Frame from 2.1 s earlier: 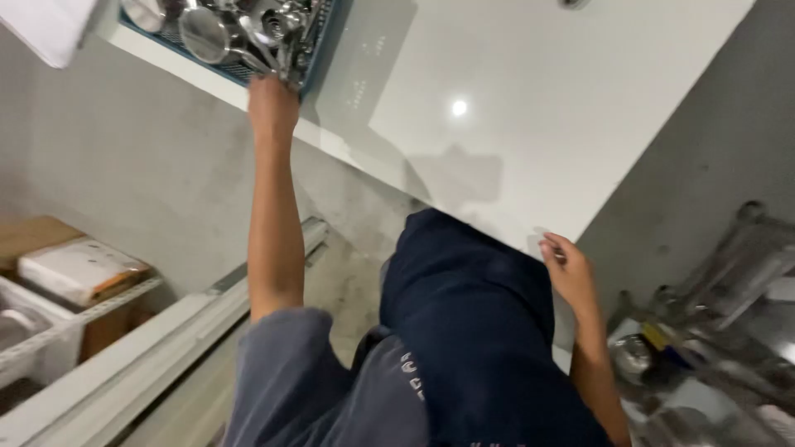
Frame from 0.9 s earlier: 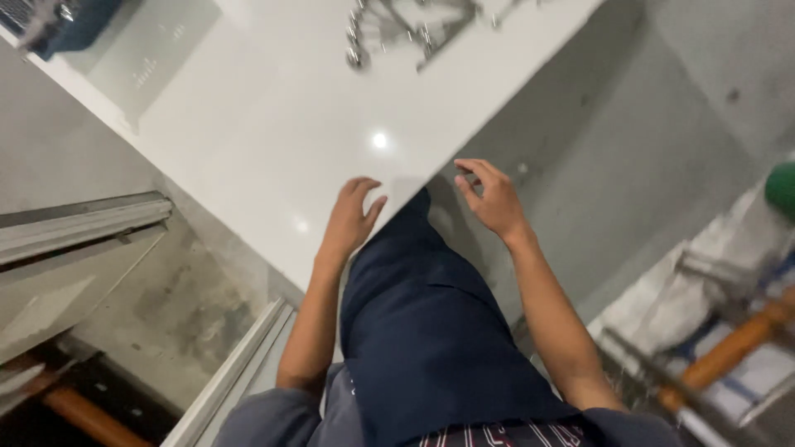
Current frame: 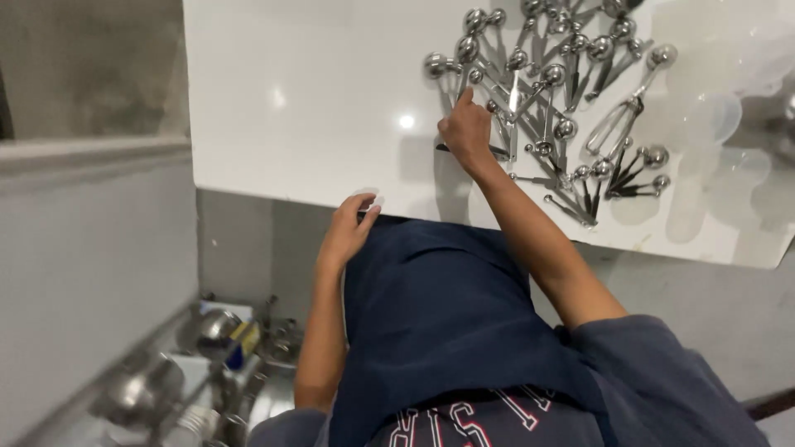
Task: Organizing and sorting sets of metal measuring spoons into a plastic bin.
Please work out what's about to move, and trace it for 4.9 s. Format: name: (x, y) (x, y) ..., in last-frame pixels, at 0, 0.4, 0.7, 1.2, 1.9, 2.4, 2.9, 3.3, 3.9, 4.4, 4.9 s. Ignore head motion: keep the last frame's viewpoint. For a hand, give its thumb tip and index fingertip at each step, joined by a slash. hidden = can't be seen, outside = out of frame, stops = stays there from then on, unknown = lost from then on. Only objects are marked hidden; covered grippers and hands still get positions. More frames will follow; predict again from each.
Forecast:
steel measuring spoon set with leveler: (450, 84) (421, 164) (344, 209) (193, 245) (100, 141) (2, 83) outside outside outside outside outside
left hand: (377, 207)/(372, 195) (387, 216)/(394, 209) (335, 235)/(355, 225) (148, 267)/(157, 258) (18, 148)/(12, 148) outside outside outside outside outside outside
right hand: (450, 118)/(468, 95) (437, 184)/(428, 190) (368, 237)/(352, 234) (203, 256)/(197, 248) (101, 155)/(98, 146) (5, 111)/(15, 101) outside outside outside outside outside

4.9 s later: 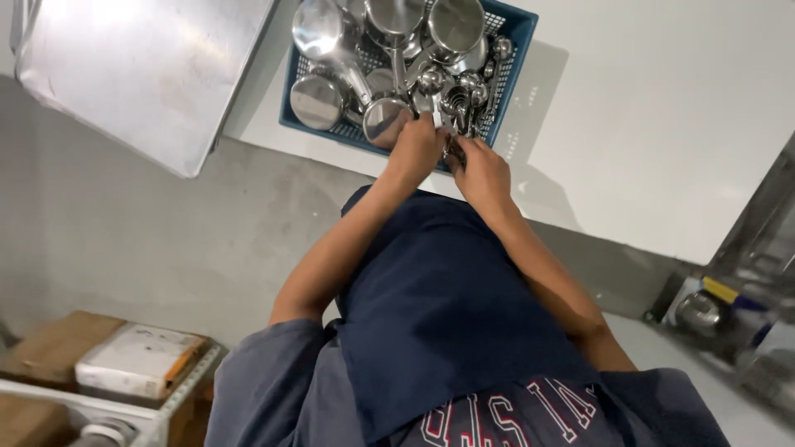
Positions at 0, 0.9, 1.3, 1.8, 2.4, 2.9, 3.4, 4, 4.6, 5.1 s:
steel measuring spoon set with leveler: (439, 112) (473, 129) (468, 139) (468, 139) hidden hidden hidden hidden hidden hidden
left hand: (444, 128)/(431, 125) (490, 134)/(492, 120) (603, 252)/(620, 237) (763, 317)/(775, 305) outside outside outside outside outside outside
right hand: (450, 159)/(456, 140) (481, 193)/(488, 170) (629, 259)/(633, 240) (778, 350)/(784, 337) outside outside outside outside outside outside

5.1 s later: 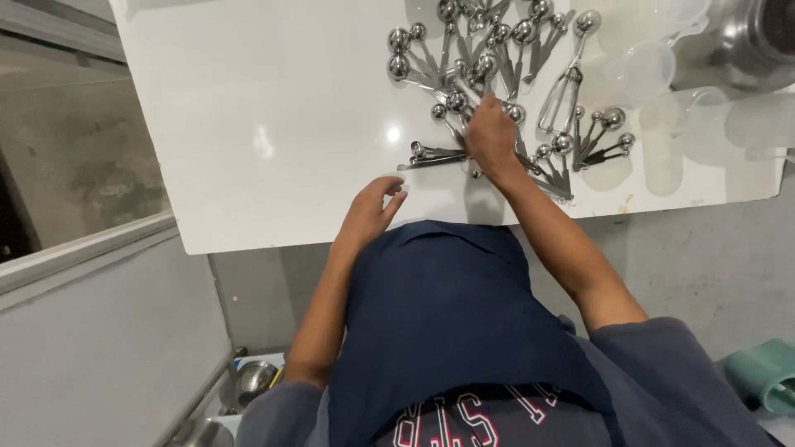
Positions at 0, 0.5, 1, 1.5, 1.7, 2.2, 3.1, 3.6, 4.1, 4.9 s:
steel measuring spoon set: (470, 94) (437, 133) (375, 158) (393, 166) (391, 165) (376, 158) (374, 163) (371, 165) (380, 177) (245, 308)
left hand: (404, 194)/(399, 182) (433, 147)/(448, 131) (390, 163)/(399, 158) (383, 159)/(393, 152) (382, 157)/(392, 150) (393, 164)/(404, 155) (373, 158)/(380, 140) (388, 165)/(403, 147) (383, 169)/(399, 165) (255, 294)/(266, 284)
right hand: (482, 108)/(487, 103) (476, 167)/(468, 160) (437, 181)/(418, 163) (459, 167)/(463, 145) (456, 166)/(460, 142) (413, 176)/(410, 159) (442, 156)/(448, 130) (402, 173)/(398, 156) (424, 194)/(412, 194) (302, 284)/(303, 284)

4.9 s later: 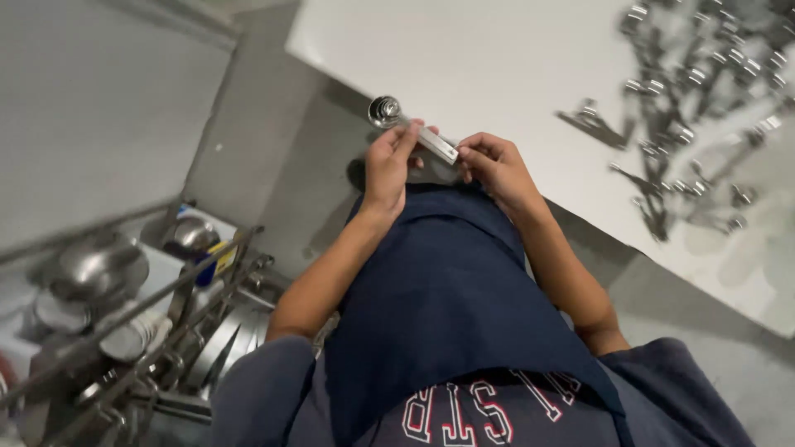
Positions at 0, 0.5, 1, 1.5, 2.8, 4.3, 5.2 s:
steel measuring spoon set: (412, 129) (222, 107) outside outside outside outside hidden
left hand: (412, 126)/(425, 125) (226, 119)/(232, 109) outside outside outside outside (284, 157)/(315, 170)
right hand: (462, 150)/(456, 152) (242, 147)/(245, 148) outside/(191, 8) outside outside outside (273, 193)/(296, 212)

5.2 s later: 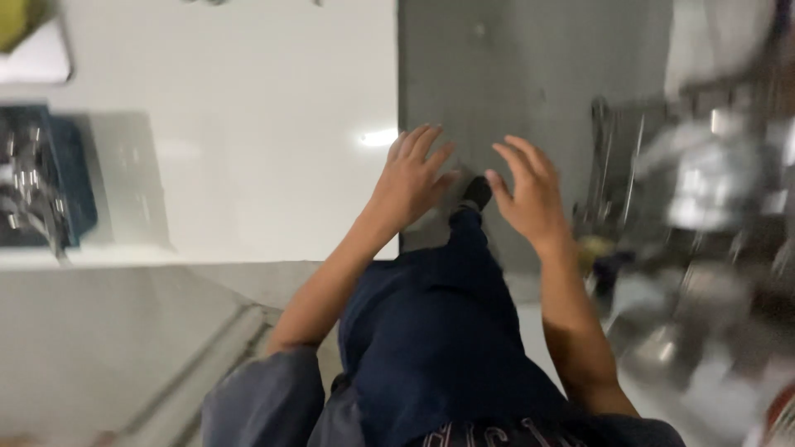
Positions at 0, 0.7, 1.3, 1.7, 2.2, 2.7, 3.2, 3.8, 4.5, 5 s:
left hand: (452, 178)/(451, 145) (394, 97)/(374, 79) outside outside outside outside outside outside outside outside
right hand: (488, 171)/(497, 145) (434, 30)/outside outside outside outside outside outside outside outside outside

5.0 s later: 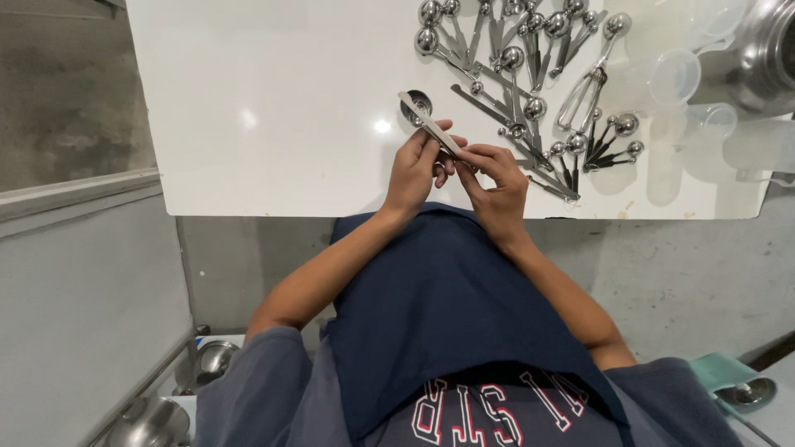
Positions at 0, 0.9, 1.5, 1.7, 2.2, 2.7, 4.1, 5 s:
steel measuring spoon set with leveler: (434, 128) (440, 135) (438, 133) (436, 134) (437, 167) (315, 249) outside outside
left hand: (434, 136)/(450, 123) (445, 141)/(456, 135) (451, 152)/(460, 140) (445, 145)/(456, 139) (444, 172)/(451, 174) (325, 262)/(334, 250) outside outside
right hand: (458, 166)/(458, 150) (475, 158)/(486, 147) (457, 173)/(458, 152) (487, 151)/(474, 138) (474, 197)/(459, 192) (345, 267)/(351, 277) outside outside

